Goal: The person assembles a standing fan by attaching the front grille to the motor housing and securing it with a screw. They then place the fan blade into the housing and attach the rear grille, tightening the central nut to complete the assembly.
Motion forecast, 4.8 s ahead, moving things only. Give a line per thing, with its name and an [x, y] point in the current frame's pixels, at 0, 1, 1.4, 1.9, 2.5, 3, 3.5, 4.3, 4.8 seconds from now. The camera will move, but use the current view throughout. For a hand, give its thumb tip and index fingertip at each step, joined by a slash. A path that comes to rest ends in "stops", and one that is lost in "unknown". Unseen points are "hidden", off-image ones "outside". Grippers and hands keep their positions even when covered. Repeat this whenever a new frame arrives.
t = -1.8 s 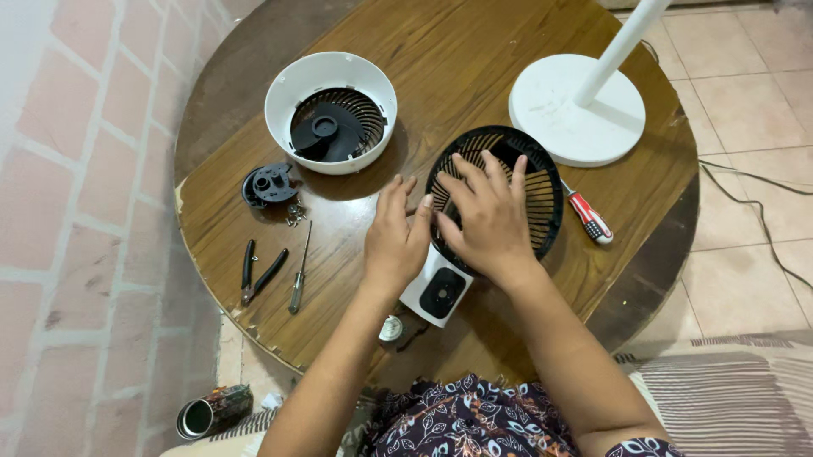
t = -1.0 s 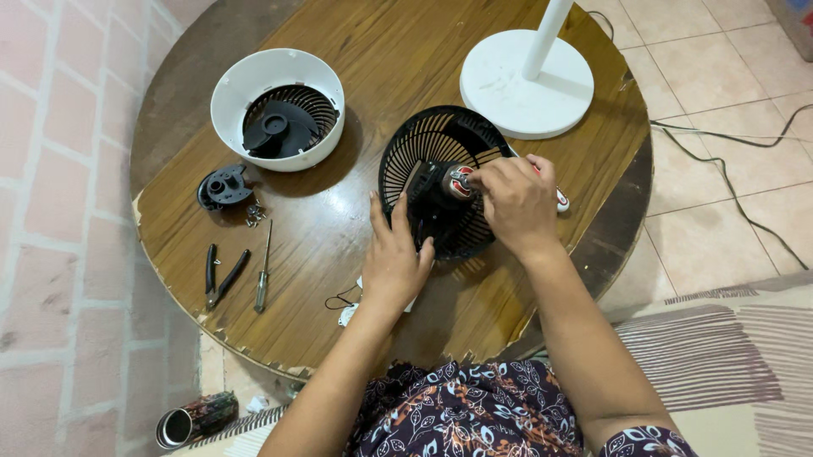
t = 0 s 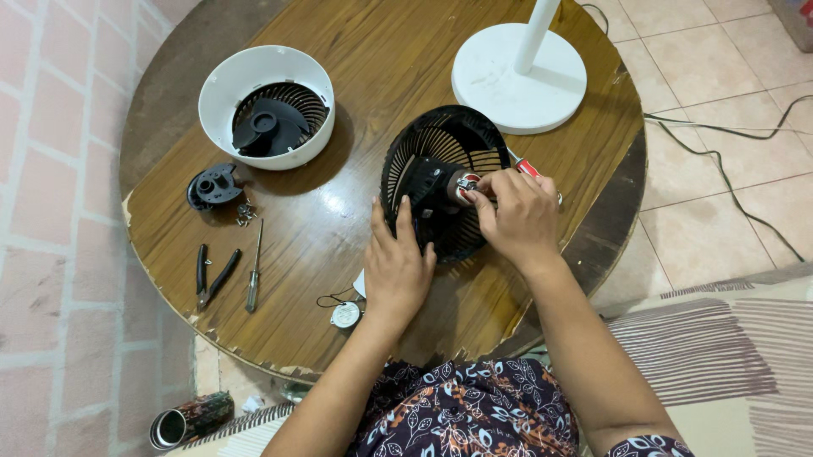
black fan grille with motor and white housing: [436, 203] [391, 192] [394, 187] [422, 161] [423, 135] [404, 141] [404, 141] [402, 140] [402, 128]
red and white handled screwdriver: [530, 171] [530, 171] [530, 171] [527, 168] [522, 205] [479, 220] [485, 212] [472, 223] [469, 230]
small round silver motor: [346, 315] [346, 315] [346, 315] hidden hidden [360, 298] [430, 272] [457, 270] [457, 270]
left hand: [431, 247]/[400, 196] [374, 220]/[345, 189] [395, 260]/[338, 193] [423, 247]/[375, 186] [429, 200]/[413, 183] [365, 273]/[342, 255] [427, 280]/[424, 263] [397, 239]/[382, 195] [396, 199]/[388, 163]
right hand: [470, 191]/[485, 188] [437, 240]/[447, 208] [456, 225]/[455, 196] [511, 192]/[529, 162] [523, 216]/[534, 195] [465, 225]/[474, 227] [470, 217]/[477, 220] [466, 234]/[464, 230] [482, 245]/[465, 218]

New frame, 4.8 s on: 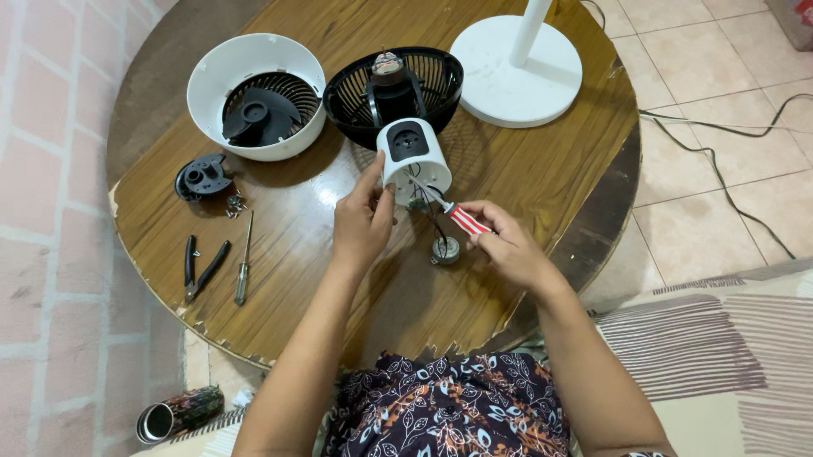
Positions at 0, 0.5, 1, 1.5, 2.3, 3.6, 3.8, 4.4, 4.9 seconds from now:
black fan grille with motor and white housing: [398, 114] [391, 114] [390, 117] [392, 120] [416, 117] stops
red and white handled screwdriver: [464, 220] [420, 215] [409, 219] [412, 218] [445, 227] stops
left hand: [391, 188]/[382, 152] [388, 190]/[372, 153] [391, 199]/[372, 161] [396, 202]/[378, 164] [430, 212]/[420, 171] [421, 199]/[434, 207] stops
right hand: [476, 236]/[460, 209] [424, 238]/[415, 189] [415, 235]/[408, 194] [416, 229]/[408, 196] [449, 250]/[451, 208] [456, 235]/[441, 234] [446, 240]/[445, 226] [440, 246]/[451, 221] [450, 235]/[442, 227]

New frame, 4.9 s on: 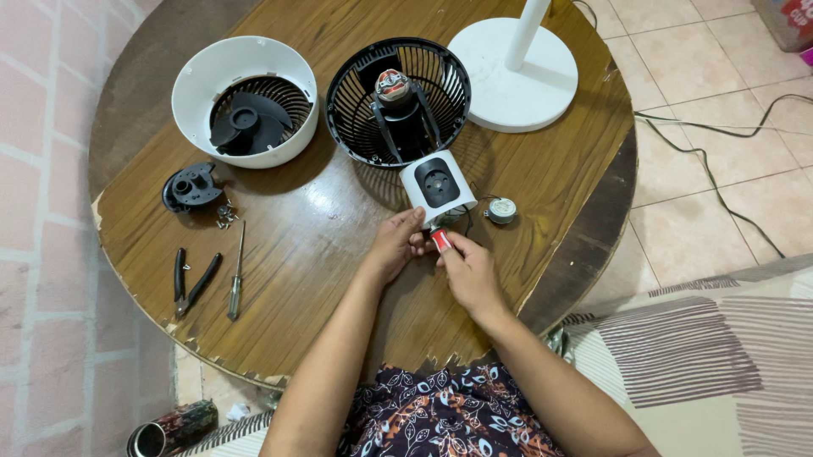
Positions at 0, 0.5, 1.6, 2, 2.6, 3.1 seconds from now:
right hand: [444, 245]/[436, 237] [448, 245]/[432, 243] [442, 233]/[431, 234] [439, 238]/[437, 232] [441, 229]/[437, 236] [445, 227]/[435, 235]

